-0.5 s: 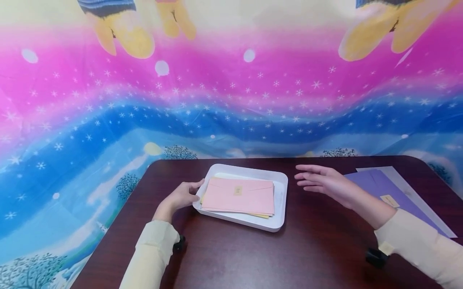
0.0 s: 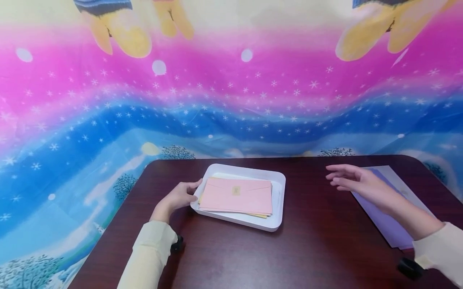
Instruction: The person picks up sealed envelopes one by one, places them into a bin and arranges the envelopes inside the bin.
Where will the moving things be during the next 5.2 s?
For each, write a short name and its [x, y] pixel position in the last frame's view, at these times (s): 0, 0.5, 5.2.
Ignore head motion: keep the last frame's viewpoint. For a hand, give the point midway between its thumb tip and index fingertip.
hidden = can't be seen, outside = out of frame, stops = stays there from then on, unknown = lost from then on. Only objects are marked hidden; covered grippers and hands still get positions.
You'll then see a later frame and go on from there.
purple envelope with rectangular gold sticker: [387, 218] [387, 218] [366, 188]
right hand: [334, 174] [367, 190] [422, 180]

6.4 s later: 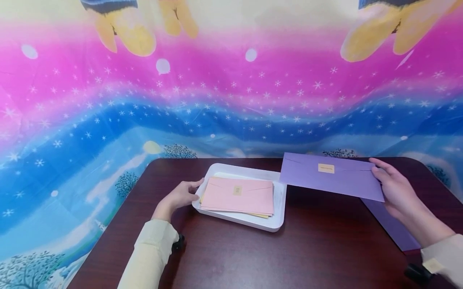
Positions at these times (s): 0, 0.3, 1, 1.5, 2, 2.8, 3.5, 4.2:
purple envelope with rectangular gold sticker: [328, 176] [313, 177] [287, 179] [269, 181] [254, 183] [242, 190] [236, 192] [239, 193]
right hand: [373, 162] [355, 162] [322, 162] [304, 164] [291, 165] [275, 172] [271, 176] [273, 178]

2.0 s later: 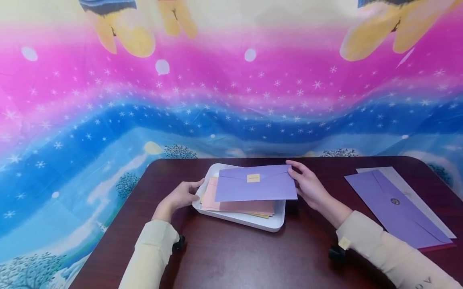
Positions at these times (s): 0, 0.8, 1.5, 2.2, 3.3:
purple envelope with rectangular gold sticker: [255, 183] [243, 190] [237, 192] [239, 193] [240, 195]
right hand: [291, 165] [275, 172] [272, 176] [274, 178] [295, 167]

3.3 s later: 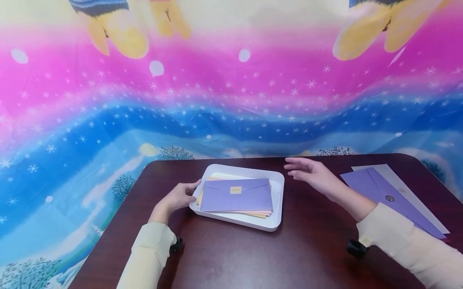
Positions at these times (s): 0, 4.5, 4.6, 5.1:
purple envelope with round seal: [391, 201] [381, 187] [380, 187] [377, 181]
right hand: [290, 167] [420, 192] [420, 192] [422, 181]

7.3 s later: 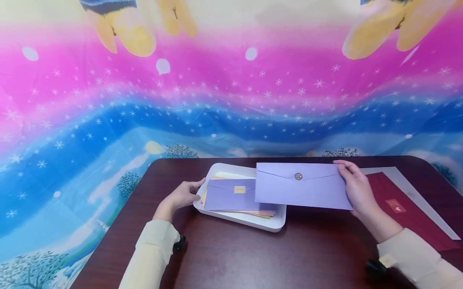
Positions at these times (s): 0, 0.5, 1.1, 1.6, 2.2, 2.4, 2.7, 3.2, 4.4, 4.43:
purple envelope with round seal: [300, 185] [274, 183] [251, 187] [241, 192] stops
right hand: [339, 162] [309, 162] [284, 167] [272, 175] [275, 175] [277, 174] [277, 175] [284, 174] [347, 190] [350, 190]

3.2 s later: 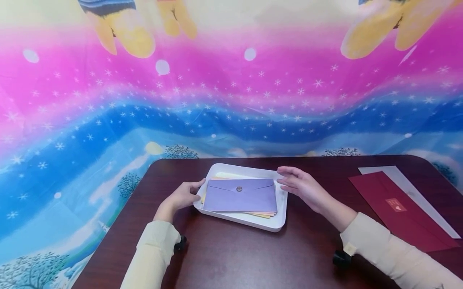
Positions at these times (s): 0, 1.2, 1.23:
right hand: [283, 174] [347, 189] [350, 190]

